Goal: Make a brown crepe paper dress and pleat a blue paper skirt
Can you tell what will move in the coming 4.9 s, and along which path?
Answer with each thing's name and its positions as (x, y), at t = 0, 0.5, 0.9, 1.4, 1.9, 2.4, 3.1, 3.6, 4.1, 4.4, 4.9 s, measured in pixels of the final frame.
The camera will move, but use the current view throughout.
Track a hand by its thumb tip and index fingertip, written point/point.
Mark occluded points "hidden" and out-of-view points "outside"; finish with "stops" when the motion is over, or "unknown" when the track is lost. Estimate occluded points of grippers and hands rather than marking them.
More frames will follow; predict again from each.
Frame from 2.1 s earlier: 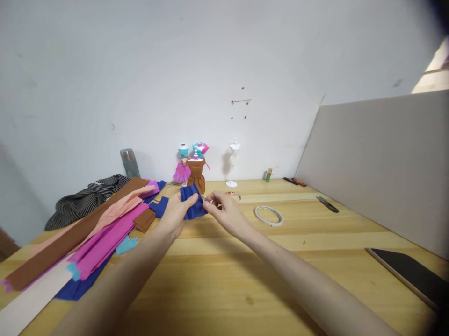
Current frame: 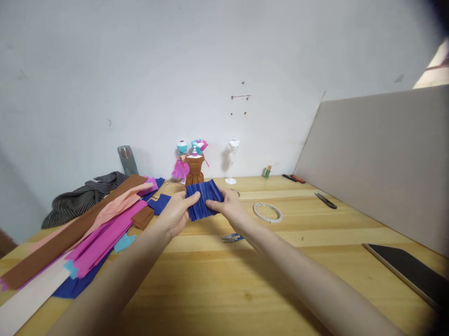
pleated blue crepe paper: (203, 200) (203, 202) (206, 201) (208, 203) (210, 203) (209, 200) (210, 201) (206, 209) (205, 210) (226, 229) (233, 236)
left hand: (206, 192)/(208, 191) (204, 191)/(207, 194) (206, 197)/(208, 194) (209, 201)/(207, 198) (205, 201)/(205, 196) (201, 191)/(199, 195) (206, 194)/(207, 198) (209, 203)/(210, 199) (202, 199)/(204, 197) (218, 208)/(220, 206) (223, 212)/(227, 210)
right hand: (205, 202)/(204, 191) (201, 205)/(199, 192) (206, 202)/(205, 192) (203, 200)/(204, 194) (205, 199)/(205, 197) (210, 193)/(209, 189) (206, 195)/(208, 194) (205, 200)/(202, 198) (209, 196)/(202, 200) (205, 202)/(206, 200) (192, 198)/(194, 196)

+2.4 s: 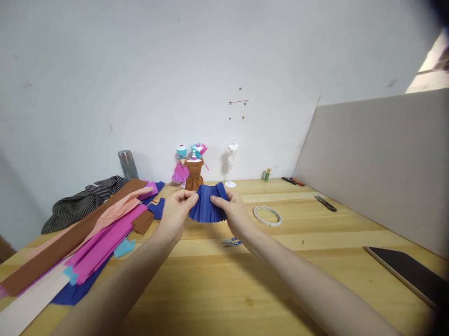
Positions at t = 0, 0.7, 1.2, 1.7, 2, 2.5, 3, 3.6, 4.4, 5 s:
pleated blue crepe paper: (209, 203) (209, 204) (206, 213) (205, 215) (226, 234) (233, 241) (229, 239) (202, 242) (194, 237) (194, 235)
mini mannequin in brown paper dress: (194, 175) (194, 175) (194, 175) (194, 175) (194, 175) (197, 177) (210, 168) (214, 169) (210, 167) (210, 167)
long purple crepe paper strip: (150, 188) (150, 188) (150, 188) (150, 188) (150, 188) (150, 188) (150, 188) (150, 188) (150, 188) (25, 280)
long brown crepe paper strip: (74, 236) (74, 236) (74, 236) (74, 236) (74, 236) (74, 236) (74, 236) (74, 236) (74, 236) (94, 224)
peach crepe paper strip: (116, 211) (116, 211) (116, 211) (116, 211) (116, 211) (116, 211) (116, 211) (116, 211) (116, 211) (129, 216)
left hand: (201, 194)/(198, 198) (206, 198)/(207, 201) (209, 206)/(210, 203) (202, 203)/(204, 201) (217, 211)/(219, 209) (222, 216)/(226, 214) (217, 211)/(221, 213) (204, 228)/(196, 228) (115, 208)/(117, 201) (103, 217)/(96, 212)
right hand: (210, 197)/(208, 193) (206, 199)/(208, 197) (205, 204)/(202, 202) (208, 199)/(202, 203) (205, 206)/(206, 204) (193, 202)/(194, 199) (204, 191)/(206, 189) (208, 193)/(210, 191) (189, 227)/(190, 230) (179, 267)/(180, 276)

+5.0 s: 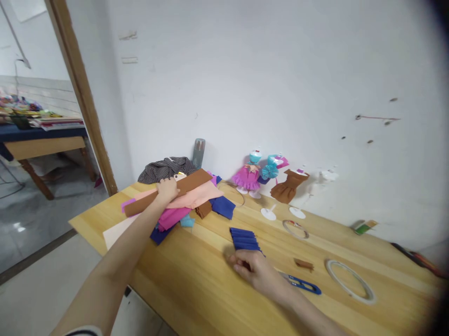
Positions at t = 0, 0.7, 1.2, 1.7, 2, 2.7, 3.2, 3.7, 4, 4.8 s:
pink crepe paper sheet: (173, 217) (196, 201) (202, 202) (202, 204) (204, 193) (183, 189) (183, 190) (180, 192) (189, 187) (178, 194)
long purple crepe paper strip: (129, 204) (176, 222) (182, 221) (187, 240) (181, 231) (177, 221) (177, 216) (184, 211) (172, 221) (178, 223)
long brown crepe paper strip: (172, 190) (220, 210) (230, 208) (233, 206) (145, 227) (145, 211) (215, 189) stops
peach crepe paper strip: (196, 196) (186, 223) (217, 219) (214, 202) (212, 192) (193, 195) (179, 210) stops
left hand: (179, 189)/(175, 183) (201, 220)/(202, 222) (201, 221)/(194, 214) (193, 222)/(188, 213) (187, 208)/(193, 200) (189, 207)/(186, 195) (186, 200)/(183, 205) (187, 215)/(185, 211) (183, 195)/(180, 201) (200, 207)/(196, 202)
right hand: (236, 267)/(236, 274) (239, 275)/(236, 282) (231, 262)/(228, 252) (211, 226)/(212, 226) (195, 216)/(200, 208) (204, 245)/(202, 236) (211, 260)/(207, 254) (216, 260)/(211, 255) (217, 261)/(211, 256) (216, 262)/(211, 260)

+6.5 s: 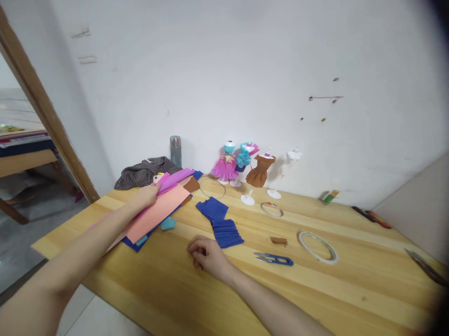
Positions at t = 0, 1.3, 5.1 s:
pink crepe paper sheet: (160, 188) (153, 178) (253, 236)
long purple crepe paper strip: (161, 187) (148, 224) (148, 224)
left hand: (156, 192)/(160, 187) (146, 176)/(146, 175) (239, 223)/(244, 217)

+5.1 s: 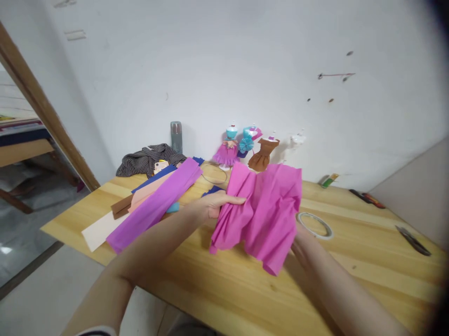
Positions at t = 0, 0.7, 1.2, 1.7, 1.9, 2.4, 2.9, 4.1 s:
pink crepe paper sheet: (258, 213) (247, 199) (249, 230) (245, 228) (240, 228) (248, 238) (240, 227) (250, 216)
left hand: (244, 201)/(248, 196) (228, 176)/(227, 172) (258, 206)/(257, 200) (255, 211)/(251, 196) (245, 211)/(243, 209) (256, 231)/(254, 218) (242, 217)/(244, 208) (228, 209)/(228, 204)

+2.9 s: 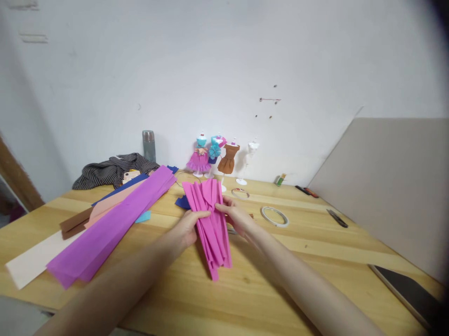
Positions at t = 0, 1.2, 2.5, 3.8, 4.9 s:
pink crepe paper sheet: (211, 224) (220, 214) (223, 215) (217, 219) (210, 233)
left hand: (213, 214)/(214, 206) (200, 209)/(201, 205) (206, 209)/(213, 211) (198, 204)/(203, 205) (213, 201)/(222, 213)
right hand: (213, 206)/(212, 199) (233, 191)/(236, 193) (243, 190)/(243, 191) (234, 197)/(234, 193) (211, 208)/(209, 198)

